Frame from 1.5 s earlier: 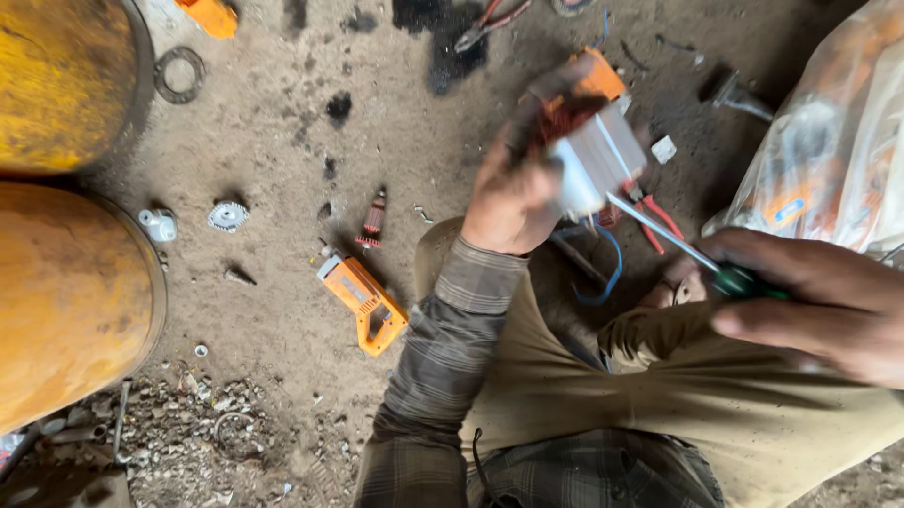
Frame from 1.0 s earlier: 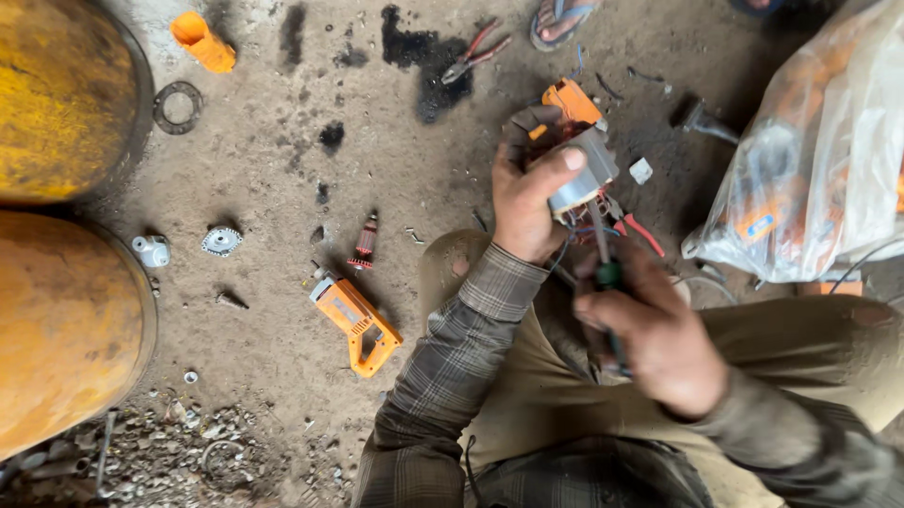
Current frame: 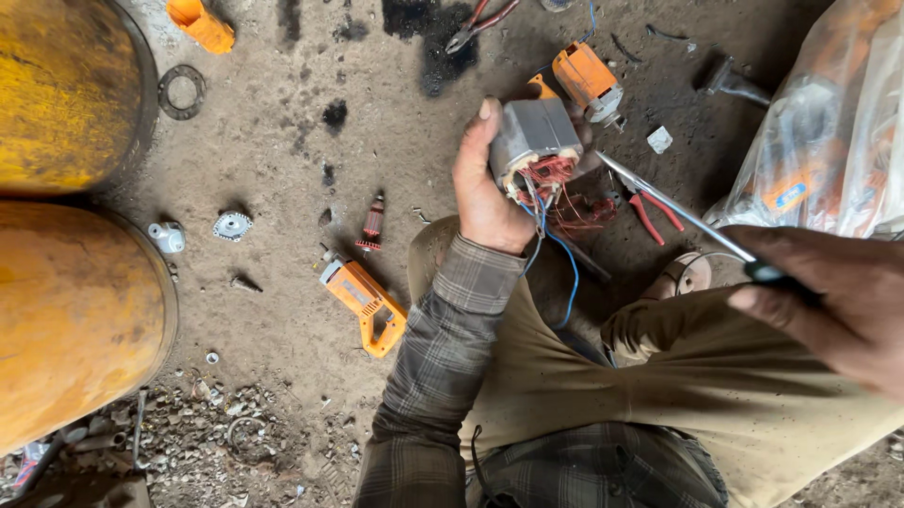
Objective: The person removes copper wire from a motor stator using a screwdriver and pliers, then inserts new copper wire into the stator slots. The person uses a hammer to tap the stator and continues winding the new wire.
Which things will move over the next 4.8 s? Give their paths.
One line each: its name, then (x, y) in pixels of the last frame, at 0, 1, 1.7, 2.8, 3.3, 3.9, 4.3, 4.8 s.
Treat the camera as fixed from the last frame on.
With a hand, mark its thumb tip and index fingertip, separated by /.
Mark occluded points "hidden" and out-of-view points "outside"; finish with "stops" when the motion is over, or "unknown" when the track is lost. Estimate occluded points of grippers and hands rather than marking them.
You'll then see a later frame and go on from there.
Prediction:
grey motor stator with blue leads: (537, 144) (566, 158) (558, 157) (532, 141) (538, 144) (554, 144) (527, 139) (566, 142)
green-handled screwdriver: (742, 257) (718, 226) (690, 233) (692, 212) (703, 206) (575, 257) (725, 262) (876, 228)
left hand: (484, 110)/(547, 97) (538, 121)/(546, 111) (504, 129)/(574, 123) (471, 107)/(525, 104) (493, 107)/(530, 103) (489, 112)/(555, 110) (460, 110)/(513, 89) (510, 99)/(584, 98)
right hand: (736, 287)/(725, 248) (762, 241)/(757, 242) (701, 255)/(675, 224) (707, 244)/(740, 261) (696, 225)/(719, 234) (559, 301)/(534, 280) (735, 281)/(748, 213) outside

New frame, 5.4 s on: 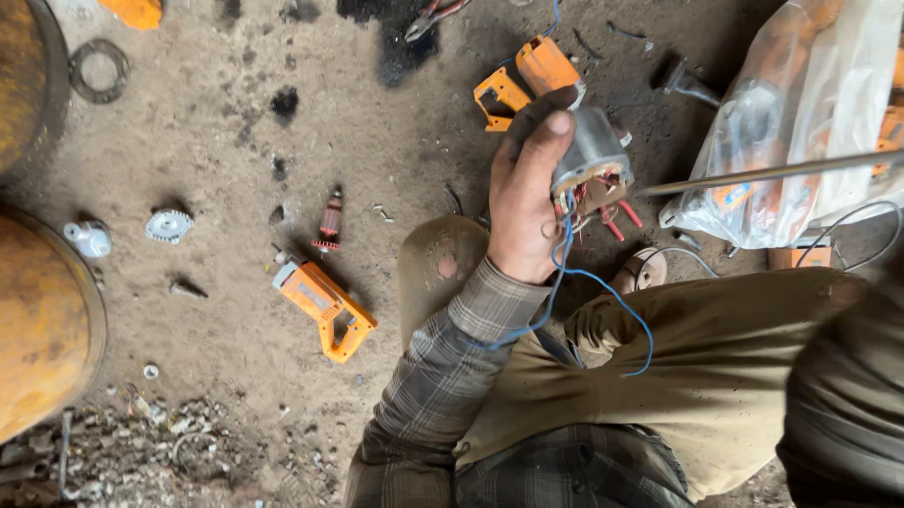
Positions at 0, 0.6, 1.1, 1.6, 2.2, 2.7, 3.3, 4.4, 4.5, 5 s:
grey motor stator with blue leads: (589, 158) (583, 158) (598, 155) (607, 175) (605, 186) (579, 156) (555, 146) (575, 151) (587, 157) (696, 218)
green-handled screwdriver: (833, 165) (848, 151) (743, 141) (718, 109) (619, 134) (715, 115) (593, 250) (650, 212) (646, 197) hidden
left hand: (554, 119)/(576, 91) (537, 120)/(572, 101) (557, 121)/(581, 96) (590, 143)/(622, 127) (585, 145)/(617, 140) (548, 118)/(586, 119) (517, 107)/(545, 103) (545, 127)/(549, 116) (567, 136)/(552, 112) (691, 256)/(708, 134)
right hand: (902, 104)/(891, 73) outside/(890, 104) (883, 67)/(863, 105) outside/(818, 22) (615, 64)/(592, 78) (799, 37)/(800, 48) (523, 346)/(547, 352) (599, 203)/(630, 175) (600, 215)/(632, 165) (653, 219)/(695, 176)

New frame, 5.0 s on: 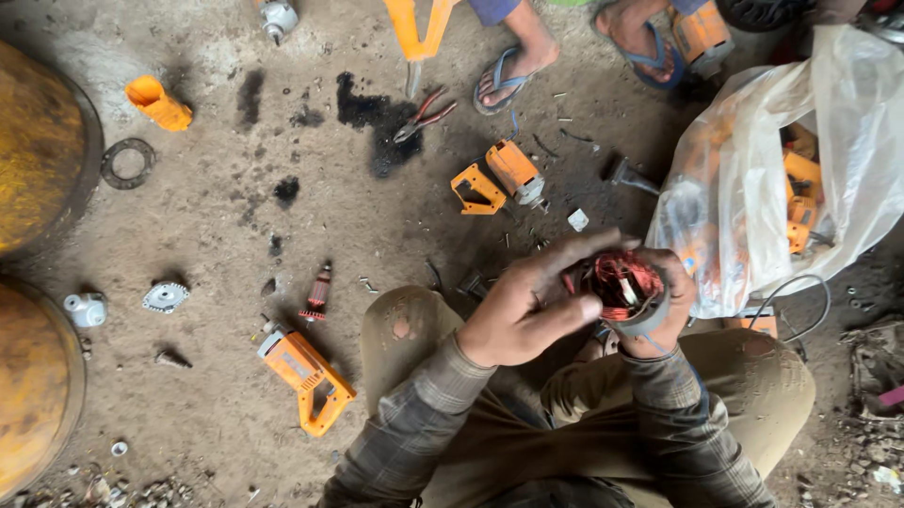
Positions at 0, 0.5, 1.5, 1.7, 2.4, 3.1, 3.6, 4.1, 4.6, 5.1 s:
grey motor stator with blue leads: (623, 291) (610, 302) (647, 334) (632, 337) (627, 322) (652, 353) (532, 268) (546, 271) (528, 268) (562, 275)
green-handled screwdriver: hidden hidden (646, 336) (632, 337) hidden hidden (701, 303) (791, 343) (732, 278) (652, 295)
bundle of copper wire: (619, 270) (599, 281) (486, 234) (493, 245) (514, 281) (514, 281) hidden hidden hidden hidden
left hand: (608, 321)/(611, 227) (584, 284)/(580, 268) (466, 233)/(482, 213) (522, 278)/(535, 246) (600, 337)/(596, 328) (638, 404)/(634, 316) (498, 233)/(540, 229) (506, 229)/(552, 230) (502, 248)/(538, 234) (542, 250)/(556, 235)
right hand: (598, 293)/(628, 257) (606, 324)/(606, 273) (712, 337)/(614, 295) (687, 353)/(611, 304) (648, 365)/(609, 295) (653, 371)/(621, 314) (745, 272)/(752, 267) (835, 352)/(825, 345) (820, 275)/(789, 273) (804, 333)/(747, 306)

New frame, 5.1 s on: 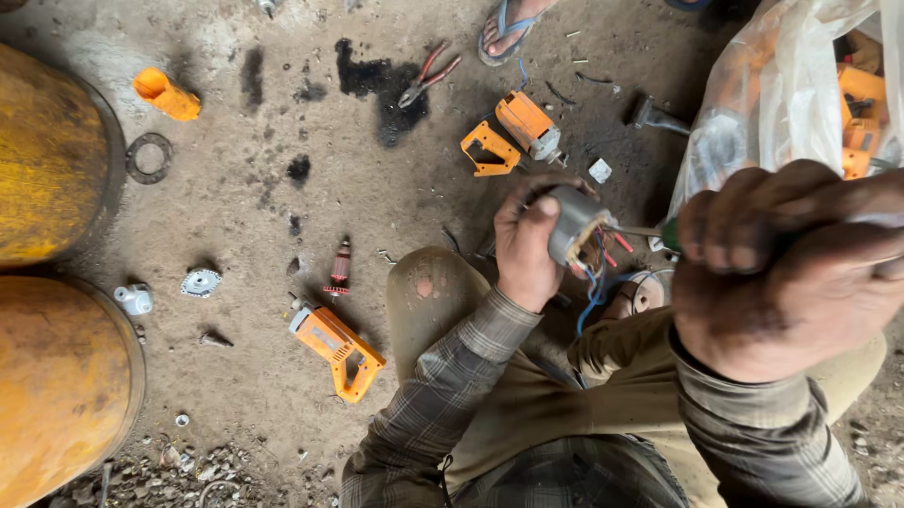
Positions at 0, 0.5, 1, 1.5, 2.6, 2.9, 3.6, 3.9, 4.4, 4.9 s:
grey motor stator with blue leads: (576, 226) (559, 204) (565, 234) (555, 217) (547, 244) (556, 270) (530, 243) (527, 255) (431, 257) (479, 221)
green-handled screwdriver: (667, 233) (641, 277) (712, 245) (634, 242) (712, 211) (636, 174) (629, 206) (665, 153) (571, 231) (571, 231)
red-handled combination pliers: (612, 244) (612, 244) (612, 244) (612, 244) (612, 244) (612, 244) (612, 244) (612, 244) (587, 239) (604, 203)
left hand: (553, 200)/(569, 183) (521, 178)/(549, 168) (549, 227)/(573, 201) (537, 188)/(545, 183) (522, 203)/(555, 207) (565, 246)/(581, 251) (506, 191)/(534, 206) (501, 206)/(532, 214) (379, 230)/(424, 221) (432, 194)/(481, 190)
right hand: (846, 257)/(779, 236) (604, 269)/(633, 246) outside/(840, 210) (698, 226)/(676, 220) (874, 117)/(794, 134) (657, 5)/(631, 60) (700, 160)/(698, 176) (706, 121)/(706, 124) (593, 253)/(614, 230) (598, 219)/(600, 214)

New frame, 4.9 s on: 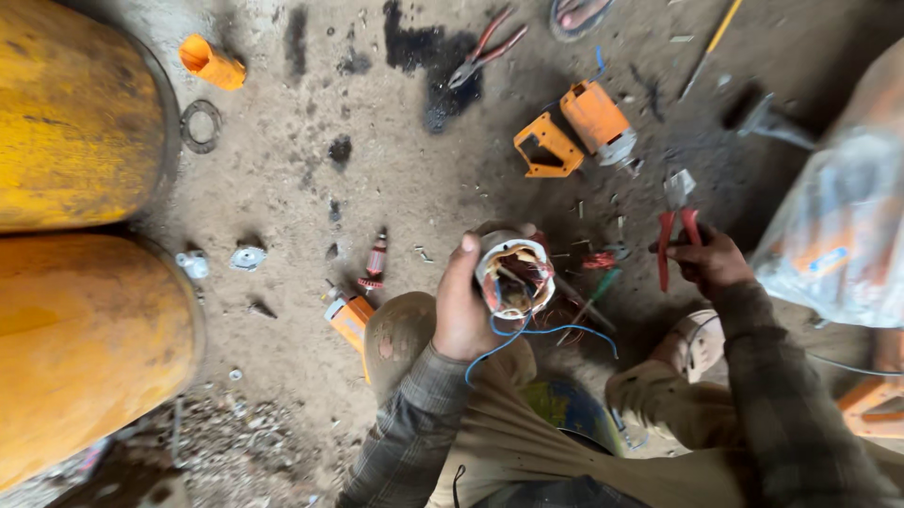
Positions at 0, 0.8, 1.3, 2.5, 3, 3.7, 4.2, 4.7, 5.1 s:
grey motor stator with blue leads: (513, 272) (569, 308) (566, 315) (581, 326) (600, 319) (587, 375) (593, 332) (599, 325) (594, 334)
red-handled combination pliers: (677, 226) (678, 335) (657, 329) (669, 347) (672, 344) (647, 446) (654, 358) stops
left hand: (463, 236)/(520, 234) (556, 256)/(569, 272) (560, 270)/(574, 269) (593, 283)/(594, 285) (593, 270)/(613, 290) (604, 360)/(640, 369) (612, 296)/(609, 305) (616, 292)/(600, 283) (612, 300)/(605, 295)
right hand: (664, 245)/(669, 236) (710, 372)/(687, 325) (669, 354)/(663, 339) (689, 376)/(661, 330) (661, 360)/(655, 325) (682, 484)/(645, 464) (648, 376)/(638, 360) (655, 389)/(646, 373) (638, 380)/(635, 360)

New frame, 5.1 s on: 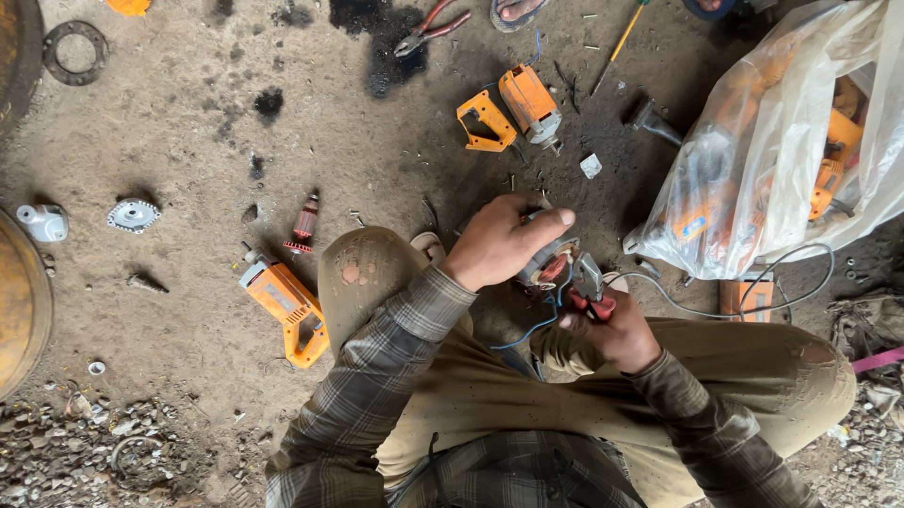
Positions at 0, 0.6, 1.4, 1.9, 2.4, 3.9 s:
grey motor stator with blue leads: (547, 258) (533, 248) (542, 232) (562, 259) (566, 258) (573, 246)
red-handled combination pliers: (592, 291) (586, 300) (590, 205) stops
left hand: (567, 218)/(552, 228) (543, 220)/(531, 222) (532, 198)/(508, 189) (546, 261)/(546, 235) (553, 261)/(551, 254) (552, 268)/(561, 257)
right hand: (569, 320)/(566, 303) (574, 336)/(565, 336) (585, 228)/(581, 186) (537, 291)/(572, 222) (541, 274)/(578, 214) (544, 279)/(578, 220)

